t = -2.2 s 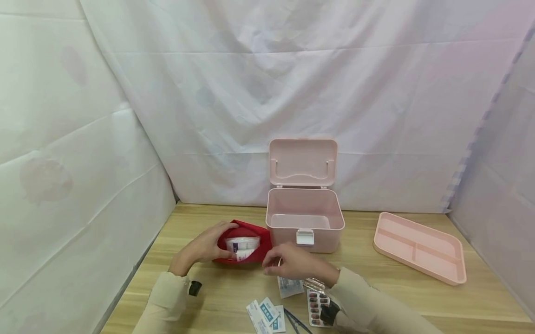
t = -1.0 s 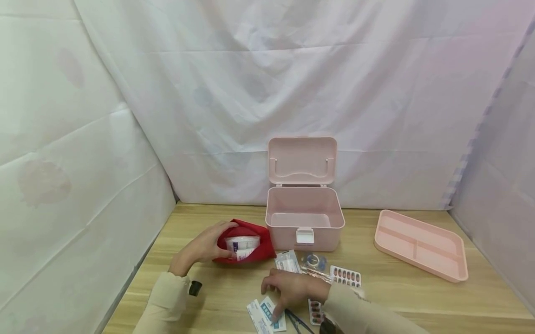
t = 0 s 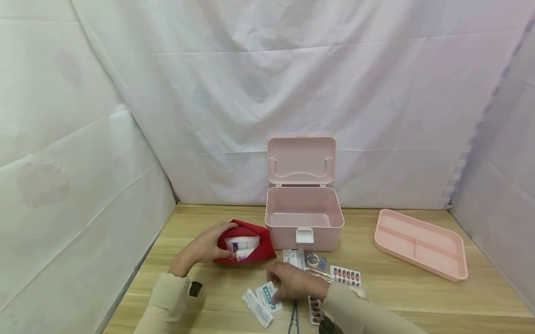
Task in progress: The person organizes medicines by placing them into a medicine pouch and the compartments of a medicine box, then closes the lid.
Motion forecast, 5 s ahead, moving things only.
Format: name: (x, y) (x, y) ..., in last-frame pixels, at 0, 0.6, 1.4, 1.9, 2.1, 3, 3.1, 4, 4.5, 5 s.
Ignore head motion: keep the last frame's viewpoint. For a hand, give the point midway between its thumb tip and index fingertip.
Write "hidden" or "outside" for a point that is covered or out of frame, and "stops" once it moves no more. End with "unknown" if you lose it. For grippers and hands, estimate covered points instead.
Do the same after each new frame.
small square alcohol wipe packet: (267, 293) (266, 291) (263, 267) (250, 247) (243, 242) (234, 244) stops
right hand: (270, 297) (272, 288) (266, 266) (251, 247) (244, 242) (237, 247) (237, 249) (237, 254) (237, 252) (237, 249)

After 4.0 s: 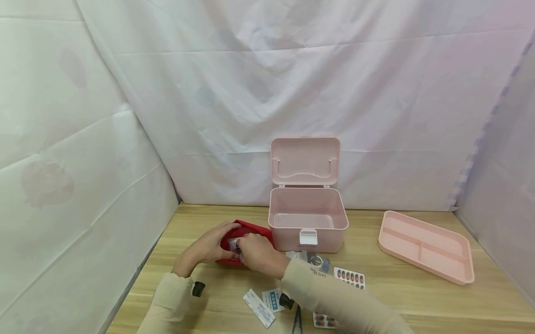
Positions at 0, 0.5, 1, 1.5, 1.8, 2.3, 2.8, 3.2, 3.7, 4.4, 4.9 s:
right hand: (240, 255) (240, 253) (240, 251) (249, 259) (256, 275) (261, 307) (263, 319) (266, 318) (267, 319) (266, 316) (268, 308)

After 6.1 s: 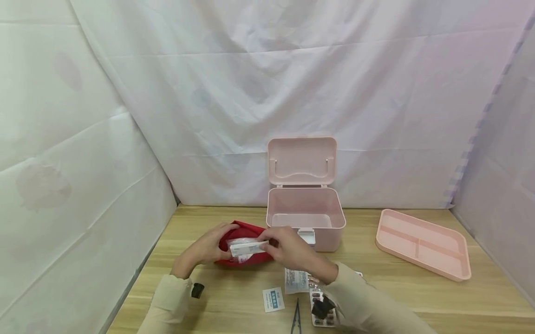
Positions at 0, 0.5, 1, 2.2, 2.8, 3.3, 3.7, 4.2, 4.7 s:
long white adhesive bandage packet: (249, 248) (244, 235) (239, 237) (233, 243) (233, 244) (234, 243) (237, 244) (241, 247) (241, 247)
right hand: (258, 249) (249, 235) (243, 234) (243, 252) (244, 254) (245, 253) (248, 246) (256, 268) (263, 294)

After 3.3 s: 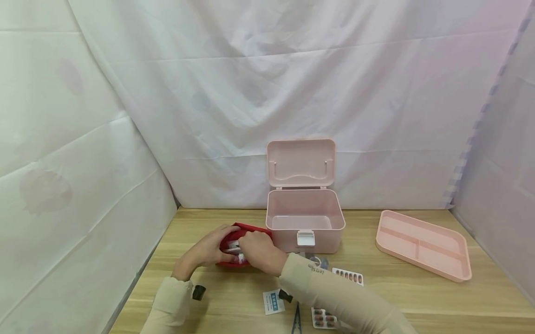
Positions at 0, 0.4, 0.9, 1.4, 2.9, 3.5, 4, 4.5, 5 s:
right hand: (245, 255) (248, 247) (256, 270) (263, 296) (268, 310) (269, 302) (270, 303) (267, 300) (266, 295)

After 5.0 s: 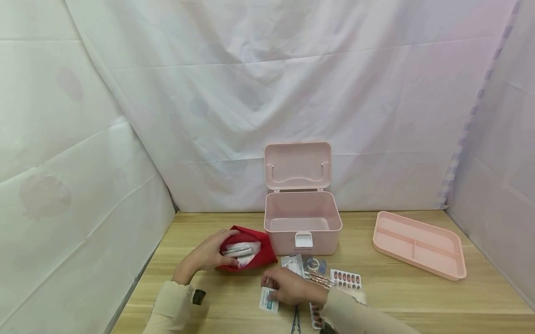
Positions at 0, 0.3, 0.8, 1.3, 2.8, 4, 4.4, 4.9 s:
small square alcohol wipe packet: (269, 299) (266, 290) (249, 259) (245, 246) (235, 251) (234, 249) (240, 247) (241, 248)
right hand: (265, 297) (263, 291) (251, 262) (244, 246) (238, 255) (240, 255) (248, 246) (262, 253)

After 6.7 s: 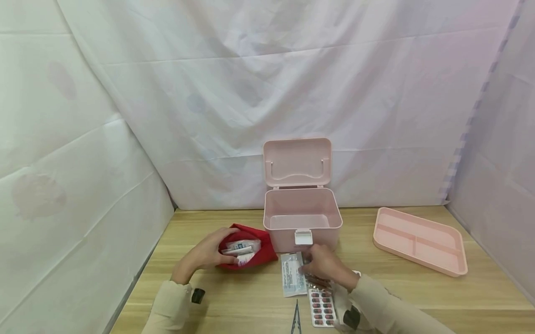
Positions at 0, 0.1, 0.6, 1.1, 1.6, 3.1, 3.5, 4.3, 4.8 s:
large white and blue dressing packet: (293, 275) (293, 274) (292, 275) (290, 279) (291, 276) (285, 280) (263, 248) (232, 241) (230, 244)
right hand: (303, 272) (302, 271) (298, 268) (299, 268) (301, 264) (288, 270) (268, 243) (245, 241) (241, 247)

